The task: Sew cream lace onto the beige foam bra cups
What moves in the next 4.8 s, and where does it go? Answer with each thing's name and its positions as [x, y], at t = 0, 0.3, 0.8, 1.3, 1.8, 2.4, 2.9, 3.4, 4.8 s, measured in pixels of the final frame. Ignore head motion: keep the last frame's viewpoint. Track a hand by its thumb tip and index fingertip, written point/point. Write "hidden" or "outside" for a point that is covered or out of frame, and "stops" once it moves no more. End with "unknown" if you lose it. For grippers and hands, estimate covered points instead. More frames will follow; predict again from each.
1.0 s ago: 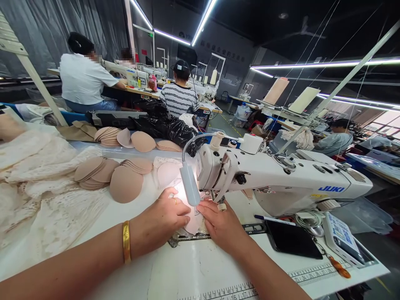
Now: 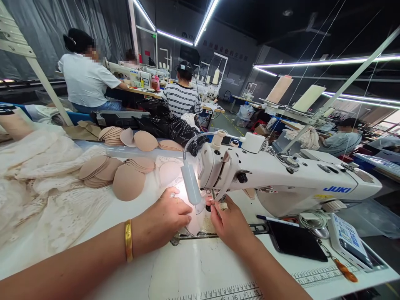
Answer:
beige foam cup with cream lace: [194, 218] [194, 218] [188, 208] [182, 189] [182, 184] [182, 184] [182, 182] [180, 184] hidden
beige foam cup with cream lace: [169, 173] [169, 173] [169, 173] [169, 173] [163, 171] [158, 174] [171, 200] [170, 197] hidden
left hand: [174, 219]/[183, 226] [173, 217]/[182, 223] [178, 225]/[181, 233] [181, 207]/[185, 214] [167, 168]/[160, 176] [166, 188]/[161, 193] [176, 214]/[178, 222] [187, 211]/[187, 216] outside
right hand: [215, 208]/[206, 205] [215, 209]/[204, 205] [210, 223]/[197, 225] [207, 216]/[196, 212] stops

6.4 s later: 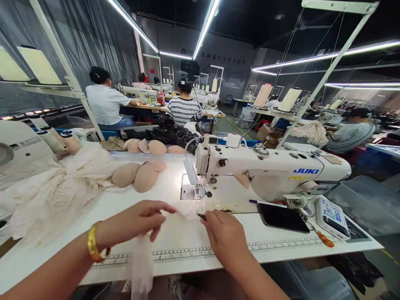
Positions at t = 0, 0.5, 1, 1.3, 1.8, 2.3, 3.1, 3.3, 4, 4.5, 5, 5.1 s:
cream lace piece: [159, 227] [167, 231] [167, 233] [160, 232] [165, 238] [160, 232] [159, 236] [162, 244] [157, 210] [169, 188] [172, 187] [172, 187]
beige foam bra cup: [146, 178] [146, 178] [146, 178] [146, 178] [146, 178] [148, 180] [157, 199] [164, 219] [163, 200] [178, 194] [183, 194] [183, 194]
dark metal tweezers: [204, 217] [238, 213] stops
left hand: [168, 211]/[169, 209] [160, 235]/[177, 209] [170, 212]/[159, 218] [165, 207]/[153, 217] [166, 207]/[163, 219] [167, 168]/[166, 162] [147, 191]/[141, 192] [153, 219]/[144, 222] [147, 203]/[143, 203] [175, 203]/[180, 212] [181, 201]/[184, 210] [181, 200]/[186, 208]
right hand: [208, 217]/[209, 224] [179, 225]/[175, 225] [179, 224]/[181, 204] [178, 212]/[178, 219] [174, 206]/[184, 217] [180, 197]/[184, 206] [181, 195]/[184, 204] [185, 195]/[184, 205] [181, 205]/[176, 206] [193, 203]/[187, 208] [204, 203]/[194, 204] [205, 202]/[195, 203]

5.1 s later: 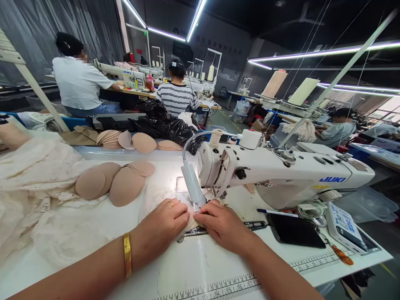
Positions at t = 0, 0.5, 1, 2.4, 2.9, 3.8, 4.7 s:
cream lace piece: [164, 198] [165, 195] [172, 182] [159, 239] [150, 256] [161, 253] [190, 271]
beige foam bra cup: [178, 205] [179, 201] [180, 188] [157, 252] [158, 273] [173, 266] [192, 236]
left hand: [176, 217]/[183, 228] [183, 212]/[183, 223] [188, 204]/[188, 211] [158, 267]/[170, 255] [145, 235]/[153, 230] [161, 236]/[172, 227] unknown
right hand: [207, 218]/[194, 220] [206, 218]/[195, 218] [206, 214]/[196, 212] [166, 259]/[176, 224] [173, 275]/[184, 232] [188, 255]/[200, 220] [197, 228]/[195, 236]

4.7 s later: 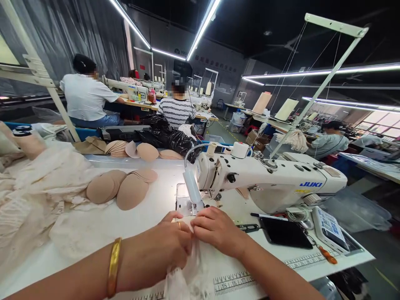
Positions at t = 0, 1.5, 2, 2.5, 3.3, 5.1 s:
cream lace piece: [191, 267] [197, 241] [193, 228] [192, 214] [185, 202] [188, 196]
beige foam bra cup: [193, 233] [194, 216] [191, 210] [187, 200] [185, 200] [189, 205]
dark metal tweezers: [245, 228] [245, 228] [245, 228] [245, 228] [245, 228] [215, 213]
right hand: [196, 229]/[194, 236] [207, 215]/[196, 215] [210, 217]/[203, 225] [214, 209]/[204, 206] [195, 231]/[195, 217] [210, 208]/[206, 206]

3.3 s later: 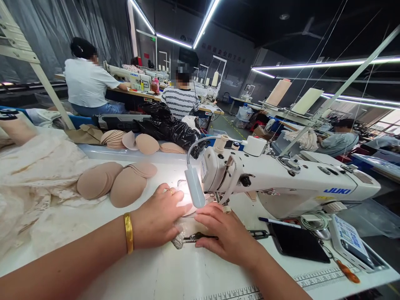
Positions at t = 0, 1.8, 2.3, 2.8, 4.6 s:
cream lace piece: [186, 208] [189, 201] [189, 201] [185, 199] [165, 194]
beige foam bra cup: [186, 204] [190, 210] [190, 211] [188, 212] [181, 193]
dark metal tweezers: [251, 236] [219, 214] [219, 215] [220, 216] hidden
right hand: [197, 237]/[196, 221] [214, 211]/[209, 208] [215, 208]/[210, 208] [214, 211]/[209, 210] [210, 217]/[205, 216]

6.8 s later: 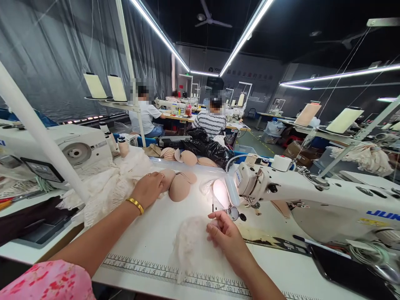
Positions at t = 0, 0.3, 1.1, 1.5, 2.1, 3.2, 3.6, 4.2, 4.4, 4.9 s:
cream lace piece: [194, 243] [199, 244] [213, 240] [208, 199] [217, 210] [216, 205] [217, 199] stops
beige foam bra cup: [162, 181] [175, 181] [199, 263] [210, 205] [221, 214] [222, 211] [223, 205] stops
left hand: [162, 182]/[165, 181] [171, 179]/[168, 173] [213, 255]/[220, 234] [203, 212]/[200, 220] [213, 220]/[213, 229] [224, 218]/[226, 222] [226, 214]/[227, 216] stops
right hand: [207, 221]/[209, 219] [214, 214]/[213, 215] [223, 240]/[213, 226] [228, 218]/[220, 218] [238, 224]/[229, 225] [241, 224]/[232, 223] [241, 221]/[232, 216] [240, 220]/[232, 216] [240, 220]/[232, 216] [243, 221]/[234, 219]

